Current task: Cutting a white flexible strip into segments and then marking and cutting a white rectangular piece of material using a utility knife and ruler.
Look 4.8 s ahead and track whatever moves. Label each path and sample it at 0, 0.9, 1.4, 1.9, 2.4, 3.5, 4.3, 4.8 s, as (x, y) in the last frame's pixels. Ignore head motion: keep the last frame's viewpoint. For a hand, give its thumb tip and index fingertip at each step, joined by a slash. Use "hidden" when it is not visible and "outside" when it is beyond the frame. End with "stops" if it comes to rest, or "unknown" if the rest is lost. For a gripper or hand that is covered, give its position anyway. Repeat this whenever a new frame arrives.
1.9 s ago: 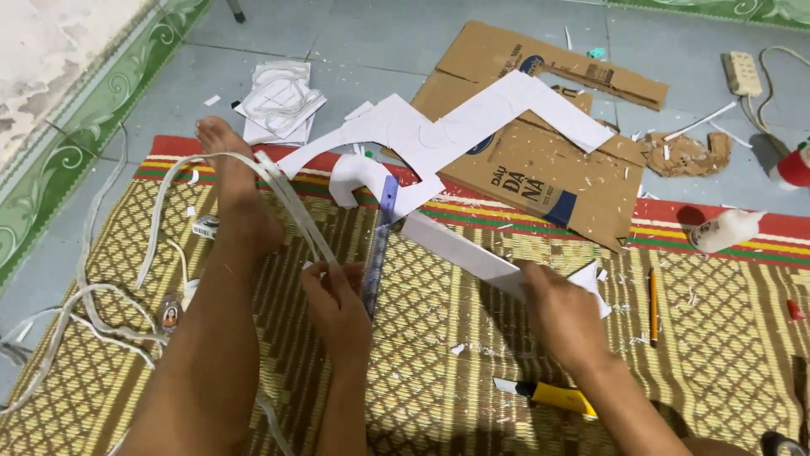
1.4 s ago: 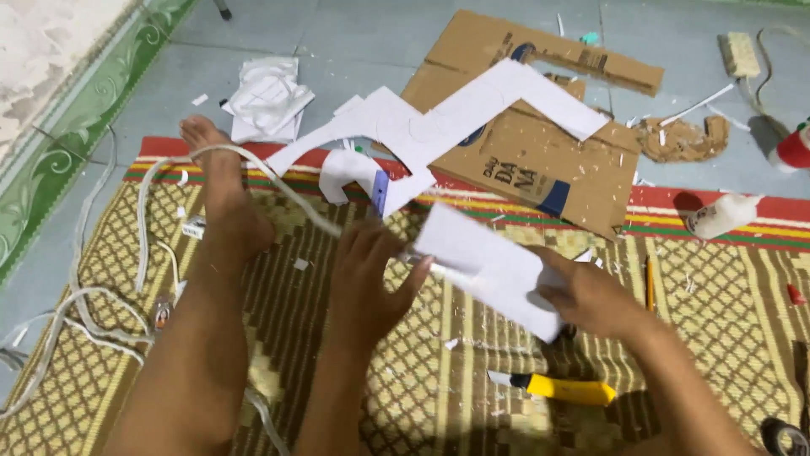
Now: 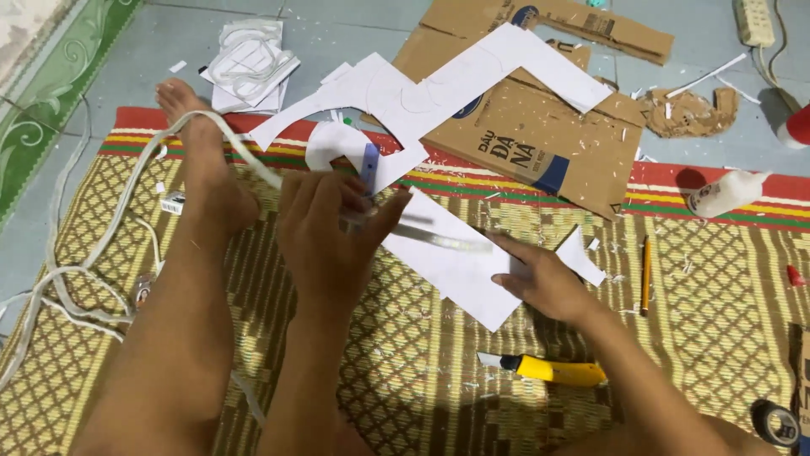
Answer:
long white flexible strip: (234, 139) (248, 148) (286, 119) (263, 119) (271, 126) (307, 119) (353, 164) (626, 179)
white rectangular sheet: (449, 257) (459, 251) (460, 255) (485, 293) (496, 282) (486, 286) stops
left hand: (253, 163)/(180, 84) (439, 278)/(398, 274) (404, 285)/(387, 258) (400, 264)/(400, 231) (420, 263)/(432, 228) (472, 265)/(473, 243) (461, 302)/(487, 296) (402, 279)/(404, 273)
right hand: (497, 284)/(490, 240) (480, 297)/(476, 286) (445, 326)/(464, 277) (548, 339)/(505, 297) (478, 325)/(475, 298) (486, 310)/(479, 286) (428, 220)/(440, 180) (610, 225)/(621, 213)

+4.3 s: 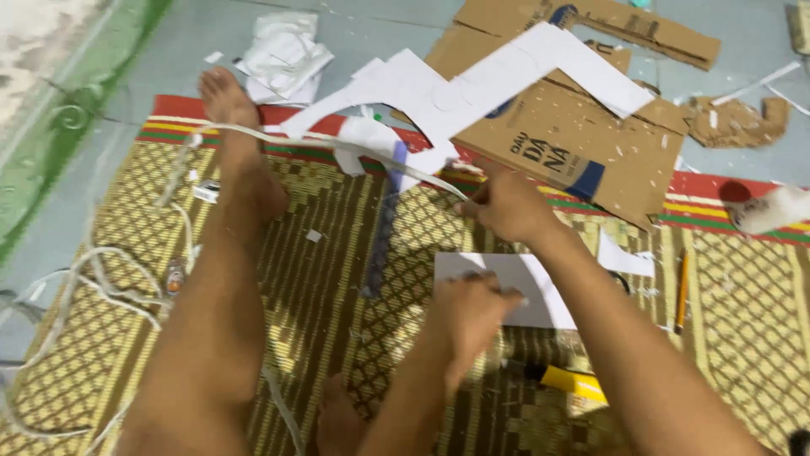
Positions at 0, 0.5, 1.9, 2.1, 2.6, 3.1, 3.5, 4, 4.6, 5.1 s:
long white flexible strip: (386, 161) (670, 185) (634, 276) (647, 278) (634, 283) (642, 285) (640, 284) stops
left hand: (489, 305)/(516, 300) (429, 278)/(431, 272) (452, 286)/(450, 263) (450, 285)/(450, 263) (453, 286)/(450, 261) (453, 290)/(454, 262) (450, 290)/(459, 264) (454, 289)/(461, 269) stops
right hand: (459, 220)/(472, 180) (649, 232)/(660, 221) (563, 359)/(564, 347) (534, 336)/(552, 285) (534, 347)/(511, 309) (510, 312)/(495, 279) (508, 323)/(498, 286) (503, 317)/(495, 288) (493, 307)/(489, 279) (490, 303)/(486, 285)

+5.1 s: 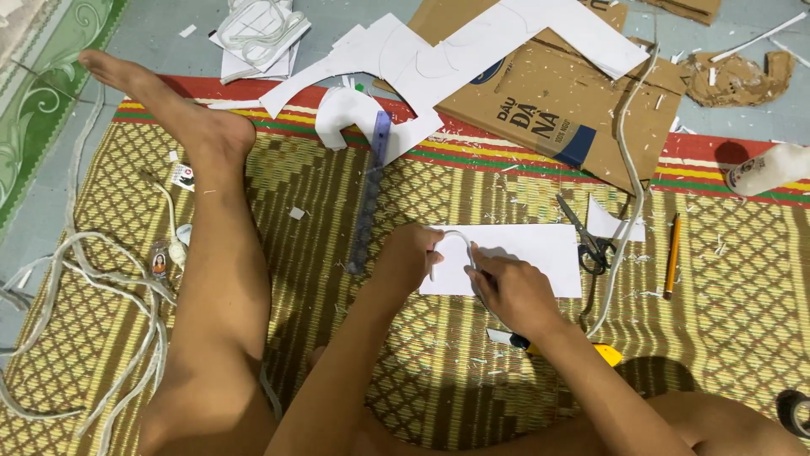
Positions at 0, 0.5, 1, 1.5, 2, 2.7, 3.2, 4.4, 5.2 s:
long white flexible strip: (621, 250) (625, 247) (620, 244) (623, 245) (621, 246) (618, 247) (620, 249) (620, 247) (652, 229)
left hand: (438, 259)/(445, 239) (441, 258)/(450, 237) (442, 256)/(454, 228) (444, 254)/(457, 228) (442, 254)/(452, 232) (442, 254)/(454, 233) (443, 264)/(452, 246) (467, 267)/(482, 226) (467, 267)/(460, 248)
right hand: (473, 278)/(470, 259) (474, 279)/(469, 259) (472, 275)/(470, 264) (478, 275)/(477, 261) (477, 275)/(478, 258) (477, 280)/(476, 264) (474, 278)/(475, 256) (475, 280)/(473, 266) (523, 292)/(512, 283)

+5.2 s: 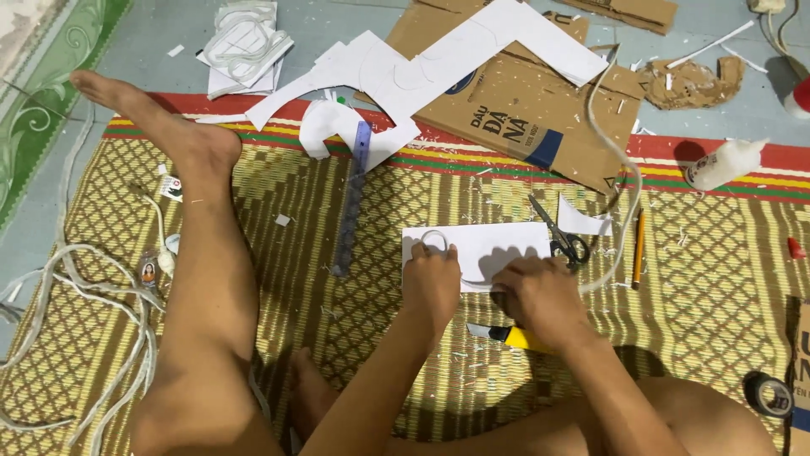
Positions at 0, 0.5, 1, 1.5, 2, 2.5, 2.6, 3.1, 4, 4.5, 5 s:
long white flexible strip: (625, 231) (609, 205) (604, 196) (600, 190) (599, 189) (594, 189) (592, 186) (584, 180) (599, 182) (614, 206) (635, 211)
left hand: (454, 272)/(447, 255) (461, 279)/(451, 261) (447, 245)/(442, 261) (452, 254)/(438, 257) (458, 272)/(441, 246) (457, 272)/(442, 248) (457, 274)/(442, 248) (458, 275)/(443, 245) (423, 268)/(425, 247) (423, 264)/(416, 262) (425, 283)/(420, 264)
right hand: (507, 294)/(496, 286) (495, 251)/(491, 253) (489, 250)/(483, 250) (486, 251)/(479, 245) (480, 264)/(483, 232) (474, 261)/(475, 238) (476, 263)/(474, 241) (473, 286)/(470, 251) (481, 288)/(485, 266) (487, 286)/(492, 271) (508, 270)/(508, 254)

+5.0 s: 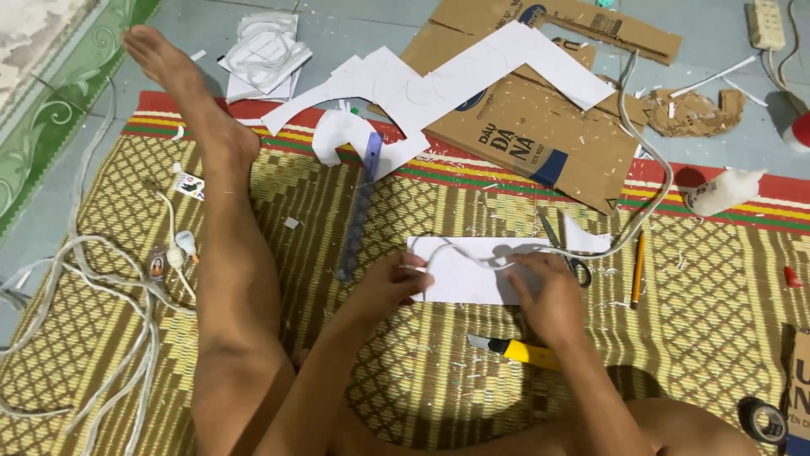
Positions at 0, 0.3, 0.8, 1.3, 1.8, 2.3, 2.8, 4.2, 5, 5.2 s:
long white flexible strip: (637, 224) (642, 232) (638, 248) (643, 242) (668, 252) (633, 245) (572, 222) (593, 225) (581, 223) (567, 217)
yellow utility knife: (523, 352) (523, 352) (523, 352) (523, 352) (523, 352) (523, 352) (534, 322) (554, 310) (543, 322) (632, 292)
left hand: (429, 285)/(425, 267) (479, 334)/(480, 319) (520, 386)/(533, 331) (464, 361)/(485, 339) outside/(506, 376) (539, 307)/(544, 298) (487, 261)/(516, 258) (512, 313)/(521, 310) (518, 317)/(524, 309) (504, 321)/(506, 300)
right hand: (511, 277)/(511, 262) (552, 264)/(556, 245) (596, 275)/(597, 248) (644, 274)/(652, 256) (620, 300)/(630, 264) (570, 291)/(584, 279) (529, 338)/(524, 317) (547, 321)/(546, 330) (539, 328)/(544, 338) (612, 300)/(607, 315)

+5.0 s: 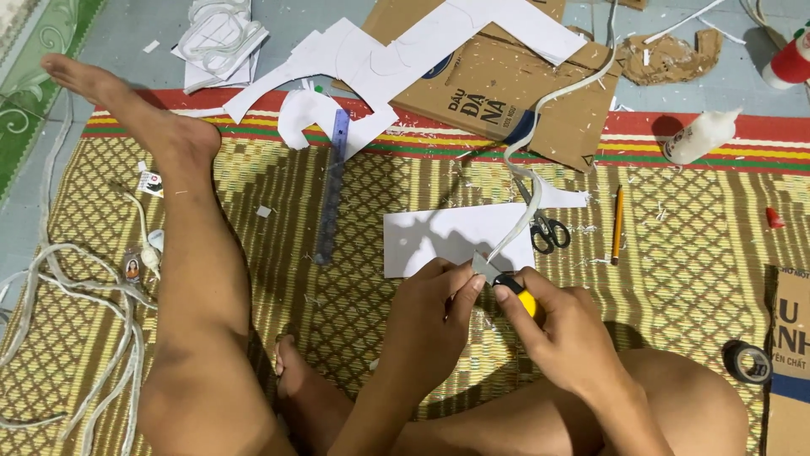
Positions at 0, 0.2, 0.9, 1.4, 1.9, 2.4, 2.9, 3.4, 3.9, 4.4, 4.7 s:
long white flexible strip: (535, 185) (522, 181) (516, 176) (501, 169) (513, 168) (512, 171) (499, 164) (500, 161) (516, 178) (518, 178) (509, 185)
yellow utility knife: (513, 290) (597, 252) (501, 289) (585, 258) (495, 290) (565, 271) (497, 292) (501, 291) (507, 296) (488, 295) (529, 281)
left hand: (478, 287)/(486, 279) (465, 292)/(468, 272) (459, 289)/(467, 276) (440, 292)/(448, 272) (453, 286)/(466, 271) (440, 291)/(452, 275) (455, 287)/(460, 264) (459, 290)/(463, 264) (446, 300)/(454, 279) (444, 295)/(454, 277) (435, 303)/(445, 283)
right hand: (506, 297)/(513, 306) (576, 261)/(572, 277) (491, 294)/(501, 313) (565, 267)/(561, 266) (486, 292)/(489, 311) (560, 267)/(548, 269) (487, 293)/(491, 308) (491, 294)/(497, 315) (500, 292)/(487, 295) (478, 295)/(475, 304) (513, 277)/(507, 293)

